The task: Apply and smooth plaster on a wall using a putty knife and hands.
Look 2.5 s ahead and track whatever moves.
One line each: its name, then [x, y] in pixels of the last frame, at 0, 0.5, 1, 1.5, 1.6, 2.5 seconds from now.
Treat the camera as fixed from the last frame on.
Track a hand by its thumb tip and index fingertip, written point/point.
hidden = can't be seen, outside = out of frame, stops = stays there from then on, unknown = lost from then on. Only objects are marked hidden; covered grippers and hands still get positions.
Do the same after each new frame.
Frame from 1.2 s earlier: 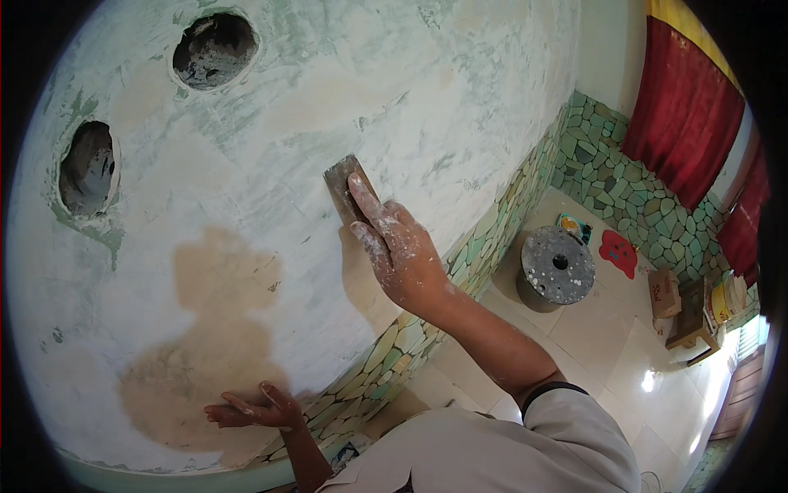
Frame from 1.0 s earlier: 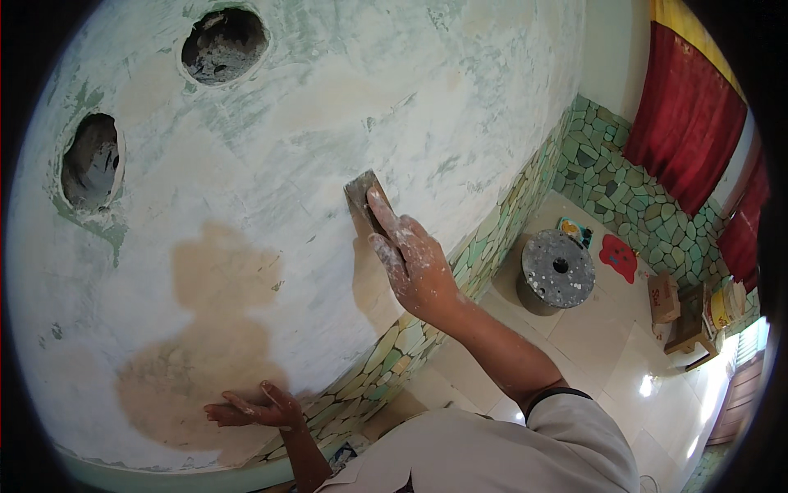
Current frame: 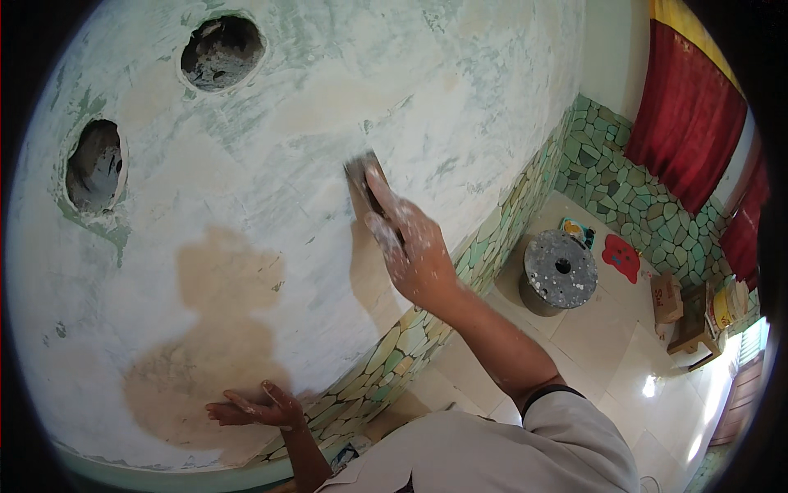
metal putty knife: [367, 180] [357, 152] [323, 187] [296, 232] [292, 230] [303, 173]
right hand: [380, 222]/[376, 175] [376, 203]/[368, 151] [354, 235]/[335, 184] [327, 271]/[301, 218] [321, 272]/[295, 218] [318, 224]/[308, 163]

